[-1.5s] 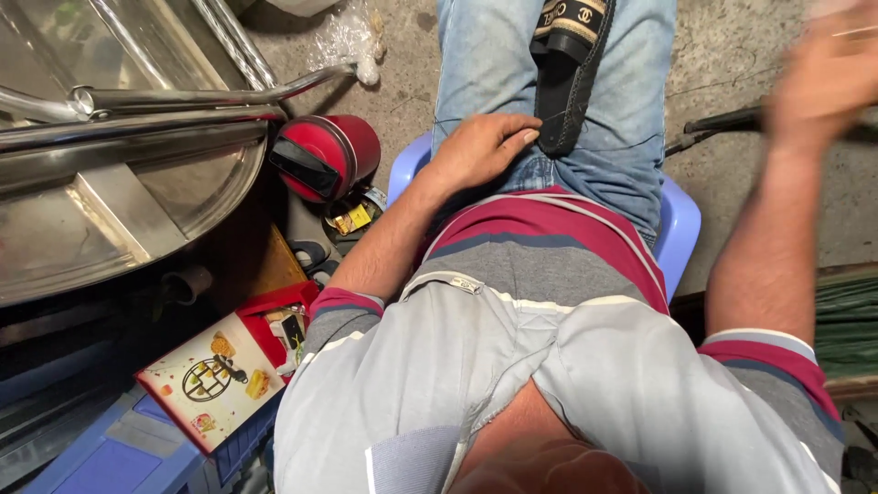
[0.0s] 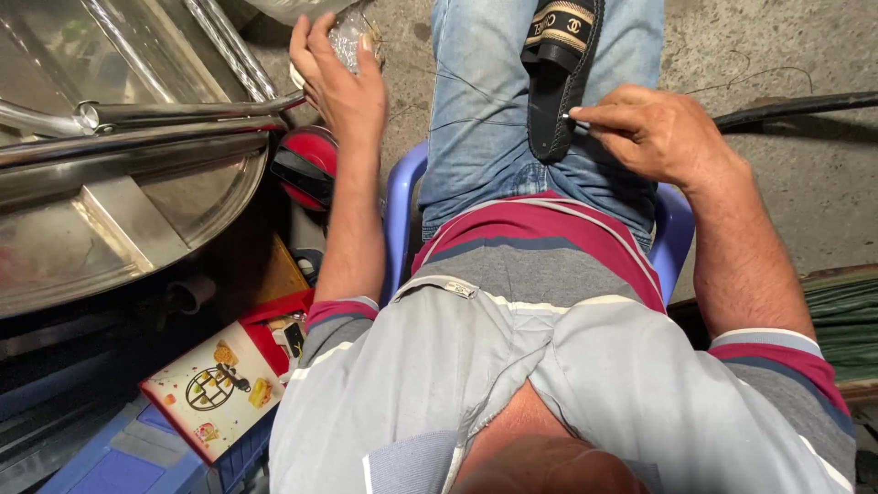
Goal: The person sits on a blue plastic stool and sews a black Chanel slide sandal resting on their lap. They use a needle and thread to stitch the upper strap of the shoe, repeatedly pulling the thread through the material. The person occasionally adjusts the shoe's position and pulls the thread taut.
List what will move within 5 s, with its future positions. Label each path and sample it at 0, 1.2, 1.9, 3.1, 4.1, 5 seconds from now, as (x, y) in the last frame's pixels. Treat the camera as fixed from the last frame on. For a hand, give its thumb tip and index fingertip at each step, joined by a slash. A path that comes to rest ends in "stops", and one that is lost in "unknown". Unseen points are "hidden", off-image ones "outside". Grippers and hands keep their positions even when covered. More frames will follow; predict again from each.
stitching awl needle with yellowish handle: (582, 118) (574, 115) hidden (608, 119) (817, 81) (611, 116)
black sewing thread: (460, 93) (449, 88) (604, 108) (694, 93) (651, 96) (699, 71)
left hand: (362, 43)/(332, 18) (534, 139)/(534, 142) (562, 115)/(589, 84) (553, 130)/(577, 93) (527, 130)/(538, 119) (531, 130)/(559, 102)
right hand: (600, 130)/(574, 114) (585, 130)/(573, 110) (665, 124)/(635, 103) (580, 121)/(588, 130) outside/(855, 16) (585, 111)/(585, 110)

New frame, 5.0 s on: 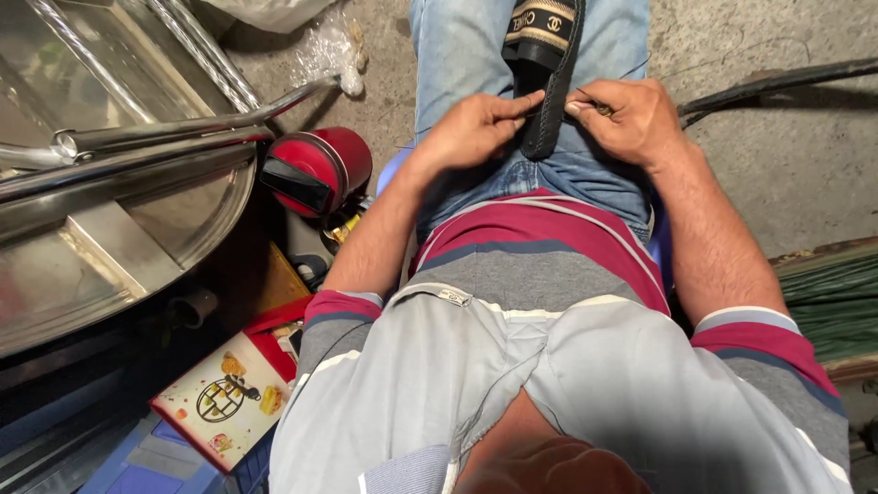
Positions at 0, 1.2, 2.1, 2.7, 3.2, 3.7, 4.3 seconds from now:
stitching awl needle with yellowish handle: (598, 107) (563, 101) (599, 96) (625, 92) (596, 120) (592, 109) (587, 97)
black sewing thread: (686, 55) (440, 83) (431, 83) (591, 98) (680, 67) (571, 79) (682, 68)
left hand: (516, 126)/(543, 96) (545, 117)/(545, 110) (533, 115)/(544, 106) (537, 115)/(564, 82) (533, 134)/(551, 88) (518, 98)/(520, 101) (520, 154)/(528, 160)
right hand: (571, 104)/(571, 102) (584, 115)/(564, 95) (564, 124)/(551, 106) (654, 113)/(628, 88) (575, 127)/(574, 126) (600, 75)/(607, 71) (576, 101)/(580, 99)

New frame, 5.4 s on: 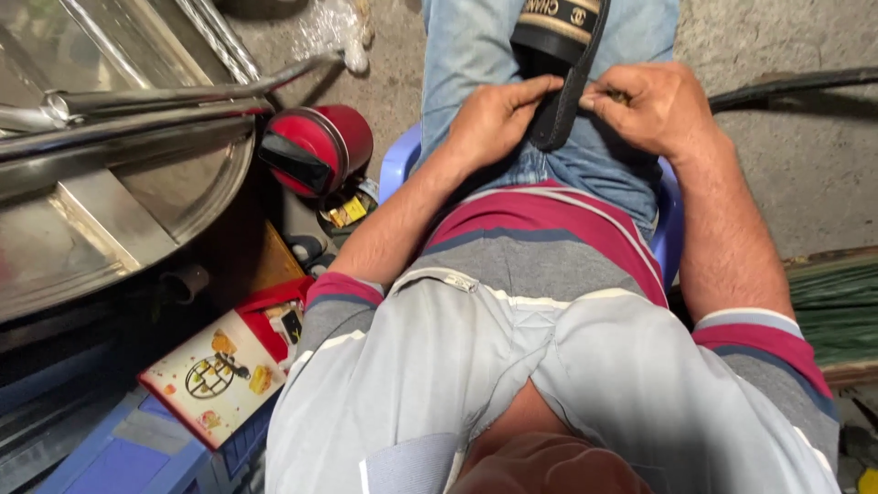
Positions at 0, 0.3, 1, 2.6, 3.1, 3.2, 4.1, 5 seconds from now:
stitching awl needle with yellowish handle: (612, 95) (612, 115) (582, 97) hidden (626, 92) (644, 90) (875, 33) (611, 93)
black sewing thread: (720, 55) (724, 52) (451, 74) (440, 86) (709, 63) (714, 61) (638, 100) (740, 58)
left hand: (537, 102)/(560, 80) (570, 131)/(579, 108) (562, 118)/(560, 96) (542, 109)/(579, 73) (553, 112)/(582, 69) (548, 112)/(583, 71) (524, 114)/(534, 105) (523, 109)/(560, 85)
right hand: (587, 100)/(594, 95) (579, 126)/(588, 115) (609, 112)/(581, 92) (590, 120)/(572, 94) (594, 94)/(597, 97) (608, 91)/(608, 100) outside/(852, 39) (587, 96)/(595, 95)

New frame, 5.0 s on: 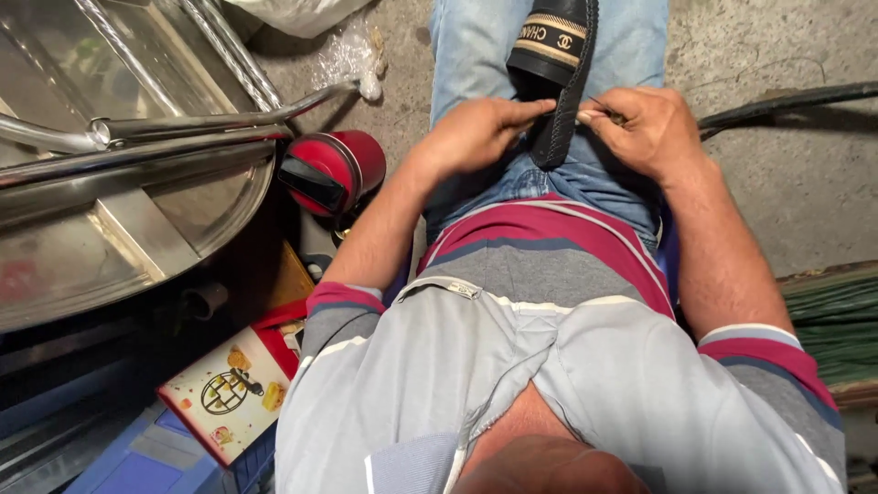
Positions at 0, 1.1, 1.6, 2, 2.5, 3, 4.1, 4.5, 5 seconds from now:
stitching awl needle with yellowish handle: (606, 111) hidden (569, 100) (563, 105) (569, 104) hidden (838, 38) (593, 97) (608, 108)
black sewing thread: (727, 75) (467, 64) (465, 65) (444, 104) (447, 99) (597, 99) (652, 93) (558, 108) (650, 65)
left hand: (522, 128)/(556, 105) (562, 122)/(556, 118) (558, 119)/(553, 117) (534, 139)/(534, 134) (547, 118)/(559, 109) (552, 103)/(577, 74) (526, 114)/(533, 104) (520, 125)/(530, 129) (532, 126)/(553, 105)
right hand: (583, 114)/(592, 113) (592, 129)/(574, 104) (578, 113)/(571, 97) (569, 121)/(565, 103) (573, 120)/(566, 105) (643, 129)/(626, 96) outside (581, 102)/(589, 92) (586, 104)/(586, 102)

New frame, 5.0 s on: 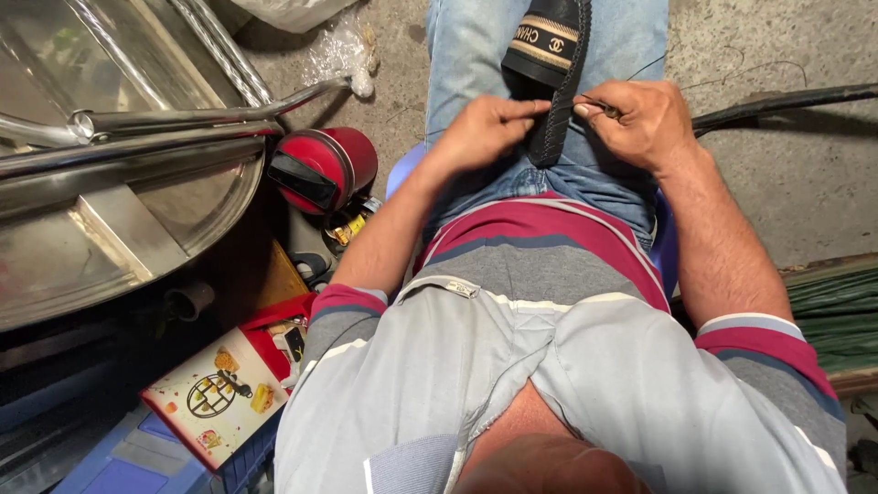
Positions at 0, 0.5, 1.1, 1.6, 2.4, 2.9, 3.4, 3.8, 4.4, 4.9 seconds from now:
stitching awl needle with yellowish handle: (604, 108) (575, 93) (595, 84) (571, 104) (569, 96) (566, 97) (567, 100) (592, 103) (570, 101) (568, 100)
black sewing thread: (645, 67) (524, 111) (533, 108) (452, 114) (446, 117) (533, 108) (444, 102) (546, 106) (444, 116) (445, 116)
left hand: (529, 126)/(549, 106) (512, 95)/(523, 86) (529, 128)/(525, 98) (334, 84)/(331, 60) (555, 114)/(557, 105) (516, 141)/(518, 140) (540, 124)/(549, 104) (533, 116)/(521, 101) (543, 117)/(529, 113) (546, 117)/(530, 113)
right hand: (582, 105)/(582, 102) (583, 118)/(573, 90) (609, 104)/(593, 83) (595, 118)/(574, 101) (583, 113)/(569, 93) (571, 111)/(568, 96) (571, 112)/(566, 96) (617, 119)/(597, 99) (596, 116)/(569, 97) (600, 117)/(570, 95)

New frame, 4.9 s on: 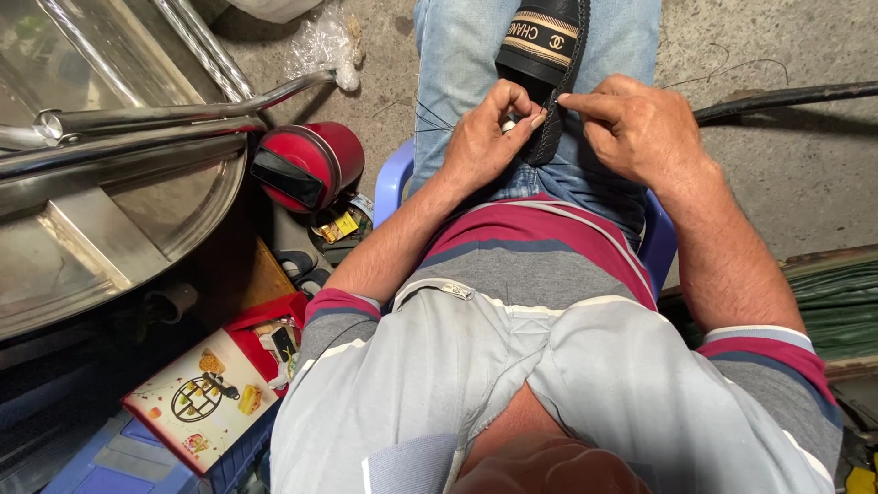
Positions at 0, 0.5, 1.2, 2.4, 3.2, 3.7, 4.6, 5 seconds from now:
stitching awl needle with yellowish handle: (561, 100) (557, 96) (621, 85) (856, 30) (596, 106) (589, 73) (565, 90) (564, 90)
black sewing thread: (436, 117) (436, 114) (591, 90) (634, 85) (579, 98) (467, 85) (453, 97) (442, 98)
left hand: (539, 118)/(524, 114) (544, 117)/(530, 115) (539, 104)/(568, 66) (518, 119)/(526, 110) (529, 112)/(546, 94) (417, 63)/(427, 67) (555, 106)/(554, 99) (552, 105)/(551, 100)
right hand: (593, 118)/(563, 95) (568, 104)/(571, 95) (651, 110)/(624, 83) (778, 25)/outside (576, 102)/(579, 96) (596, 104)/(586, 74) (577, 117)/(569, 88) (573, 102)/(567, 87)

